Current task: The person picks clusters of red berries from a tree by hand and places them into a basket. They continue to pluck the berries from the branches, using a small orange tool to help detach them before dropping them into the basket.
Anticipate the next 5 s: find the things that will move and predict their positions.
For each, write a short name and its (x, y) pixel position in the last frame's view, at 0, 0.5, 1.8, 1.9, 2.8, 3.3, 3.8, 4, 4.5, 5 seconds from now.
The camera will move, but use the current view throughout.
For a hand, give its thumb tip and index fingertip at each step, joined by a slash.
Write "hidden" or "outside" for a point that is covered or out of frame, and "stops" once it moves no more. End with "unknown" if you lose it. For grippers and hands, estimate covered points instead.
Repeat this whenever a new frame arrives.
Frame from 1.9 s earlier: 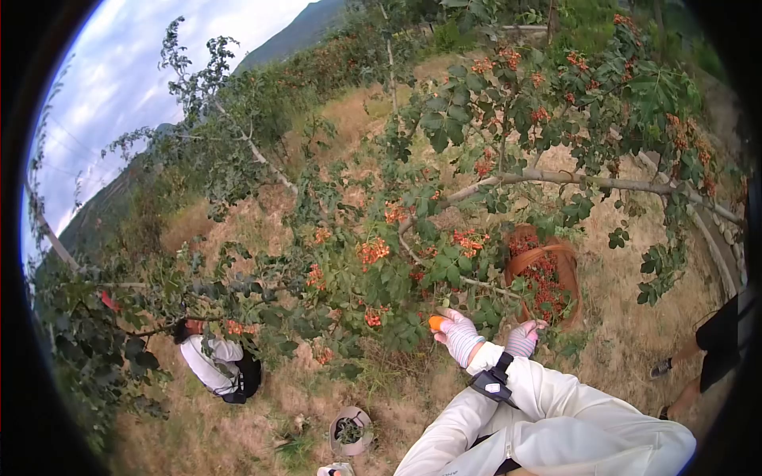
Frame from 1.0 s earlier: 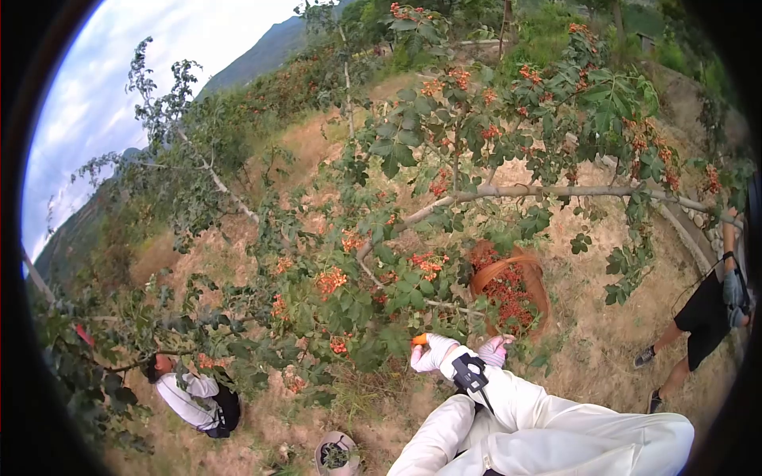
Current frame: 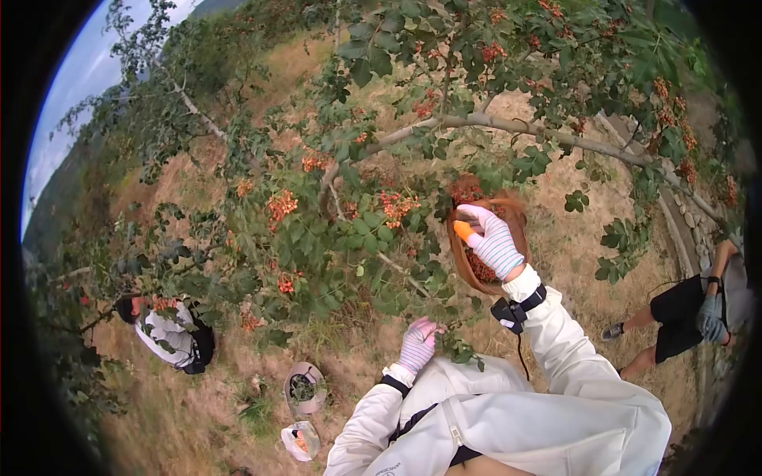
orange thumb cutter: (463, 230) (391, 229) (400, 214) (400, 218) (397, 225) (399, 220) (386, 203) (379, 191) (373, 179) (364, 183)
long leafy berry branch: (393, 265) (383, 268) (386, 272) (388, 272) (388, 272) (387, 271) (382, 260) (375, 251) (374, 243) (373, 251)
large red berry cluster: (396, 207) (396, 207) (378, 214) (380, 213) (371, 222) (368, 219) (363, 195) (359, 189) (347, 180) (348, 182)
left hand: (435, 334)/(441, 330) (420, 344)/(424, 340) (418, 346)/(424, 341) (419, 345)/(425, 340) (419, 346)/(425, 340) (419, 347)/(424, 340) (421, 346)/(423, 340) stops
right hand: (466, 233)/(462, 208) (395, 228)/(393, 192) (403, 219)/(400, 187) (403, 221)/(399, 188) (397, 226)/(392, 187) (398, 225)/(388, 193) (388, 208)/(385, 178) (380, 192)/(385, 168) (374, 183)/(372, 163) (362, 187)/(364, 168)

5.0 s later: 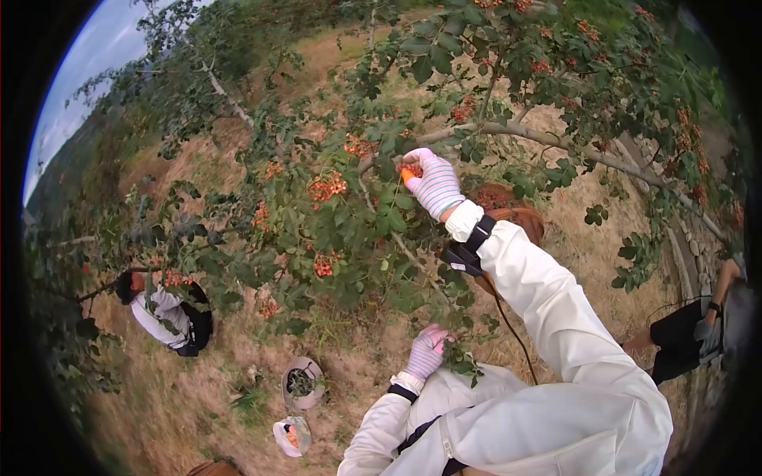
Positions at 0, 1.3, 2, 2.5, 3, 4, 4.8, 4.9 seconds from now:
orange thumb cutter: (407, 176) (406, 239) (403, 217) (403, 225) (394, 208) (481, 210) (401, 216) (400, 217)
long leafy berry branch: (402, 246) (404, 265) (412, 258) stops
left hand: (446, 340)/(448, 337) (428, 342)/(434, 337) (436, 342)/(439, 339) stops
right hand: (405, 180)/(408, 161) (405, 236)/(387, 218) (401, 218)/(382, 201) (401, 219)/(371, 209) (399, 206)/(371, 201) (483, 212)/(473, 194) (402, 213)/(382, 202) (402, 210)/(383, 204)

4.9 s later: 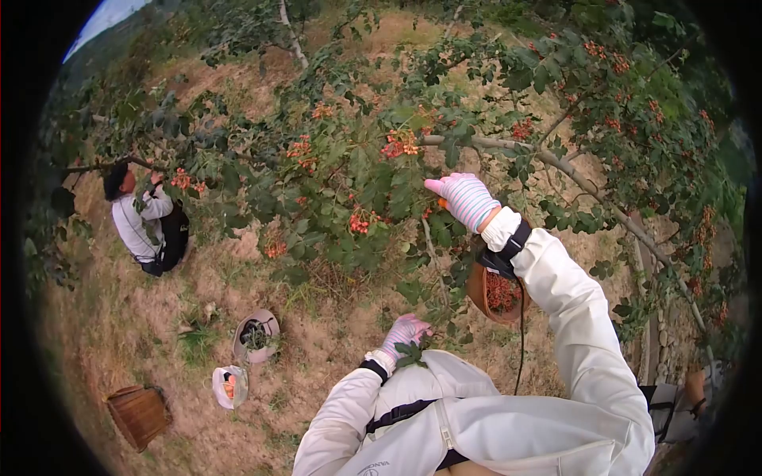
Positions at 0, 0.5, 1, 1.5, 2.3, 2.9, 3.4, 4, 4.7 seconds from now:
orange thumb cutter: (442, 202) (463, 221) (482, 238) (499, 254) (439, 205) (424, 204) (424, 211) (534, 261) (411, 213)
long leafy berry branch: (430, 244) (429, 243) (429, 244) (423, 246) (421, 245) (423, 255) (425, 254) (422, 252) (410, 232)
left hand: (422, 333)/(430, 332) (423, 334)/(432, 332) (425, 332)/(432, 333) (420, 335)/(423, 330) (410, 338)/(416, 335) (414, 337)/(420, 335) (417, 338)/(422, 332) (421, 343)/(420, 341) (391, 341)/(373, 349)
right hand: (447, 197)/(430, 184) (453, 201)/(439, 183) (456, 214)/(442, 203) (501, 257)/(498, 240) (452, 200)/(450, 187) (442, 205)/(441, 201) (444, 206)/(438, 204) (531, 260)/(540, 247) (429, 218)/(417, 209)

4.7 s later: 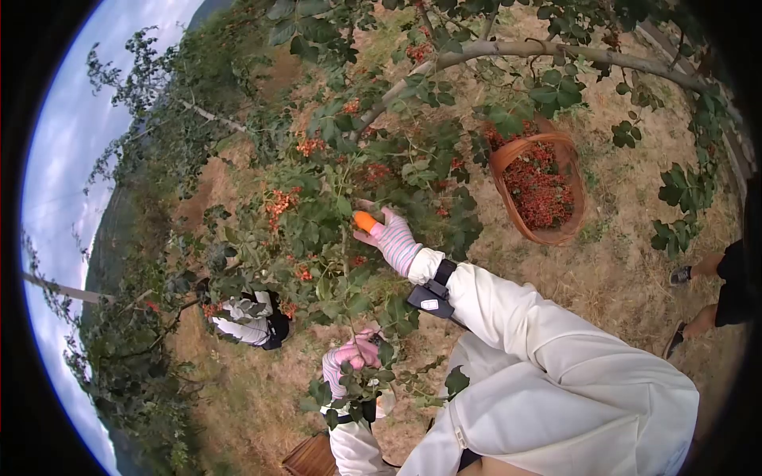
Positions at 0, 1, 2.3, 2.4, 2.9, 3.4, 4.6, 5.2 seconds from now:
orange thumb cutter: (363, 220) (393, 239) (382, 184) (382, 184) (390, 181) (476, 167) (364, 175) hidden
left hand: (368, 358)/(359, 368) (369, 372)/(372, 369) (345, 368)/(360, 365) (347, 368)/(362, 365) (354, 372)/(365, 366) (348, 364)/(358, 365) (353, 357)/(354, 364) (356, 356)/(357, 364)
right hand: (370, 221)/(377, 204) (396, 248)/(397, 240) (387, 179)/(391, 167) (386, 178)/(388, 168) (402, 164)/(395, 168) (480, 168)/(475, 150) (358, 152)/(352, 163) (364, 159)/(368, 157)

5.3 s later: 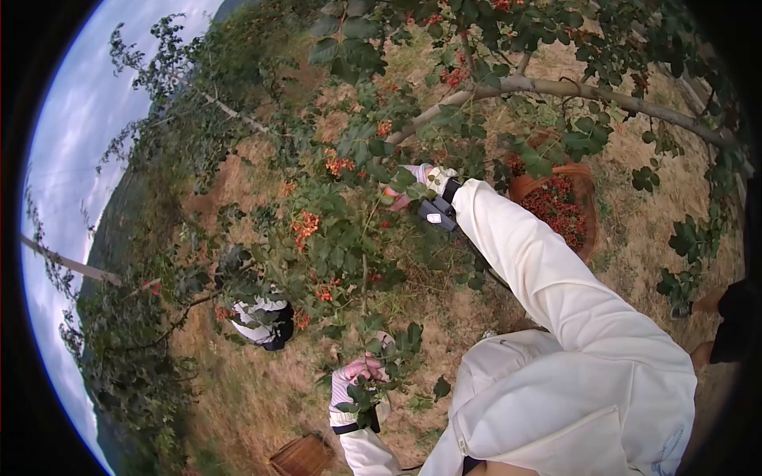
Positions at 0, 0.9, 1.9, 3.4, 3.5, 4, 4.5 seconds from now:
orange thumb cutter: hidden (537, 234) (544, 253) (562, 248) (545, 248) (491, 197) (462, 165)
long leafy berry branch: (364, 276) (366, 277) (433, 251) (306, 320) (320, 312) (336, 303) (336, 303)
left hand: (367, 373)/(369, 381) (364, 381)/(369, 381) (503, 322)/(506, 320) (303, 399)/(312, 382) (307, 396)/(318, 378) (393, 353)/(427, 348) (437, 220)/(447, 212)
right hand: (390, 178)/(389, 183) (540, 232)/(538, 217) (550, 256)/(537, 244) (569, 251)/(554, 241) (552, 252)/(536, 243) (495, 201)/(486, 186) (467, 172)/(466, 165)

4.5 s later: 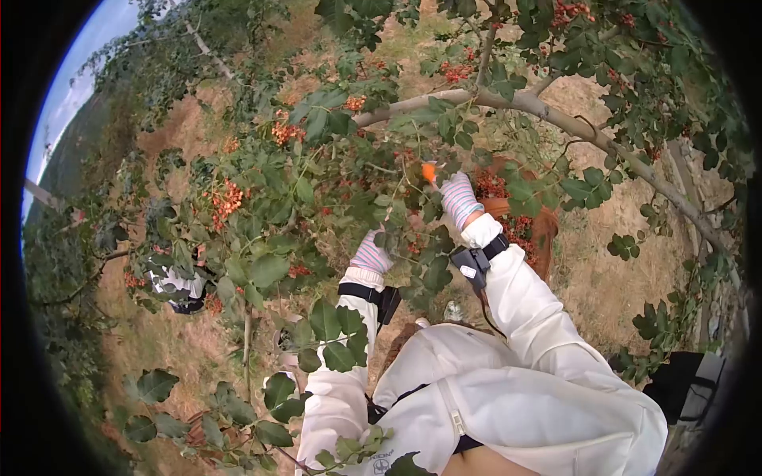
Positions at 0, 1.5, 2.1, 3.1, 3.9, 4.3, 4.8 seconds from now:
orange thumb cutter: (429, 171) (394, 226) (414, 226) (459, 234) (454, 219) (454, 254) (435, 246)
short leafy twig: (423, 262) (409, 274) (410, 277) (417, 273) (409, 268) (425, 255) (420, 244)
left hand: (383, 223)/(398, 218) (404, 248)/(409, 250) (405, 249)/(412, 252) (412, 242)/(419, 246) (398, 234)/(409, 241) (406, 240)/(412, 228) (415, 228)/(419, 223)
right hand: (432, 181)/(434, 173) (401, 230)/(405, 215) (420, 222)/(415, 213) (460, 236)/(460, 212) (459, 221)/(452, 207) (457, 251)/(452, 223) (440, 253)/(446, 210)

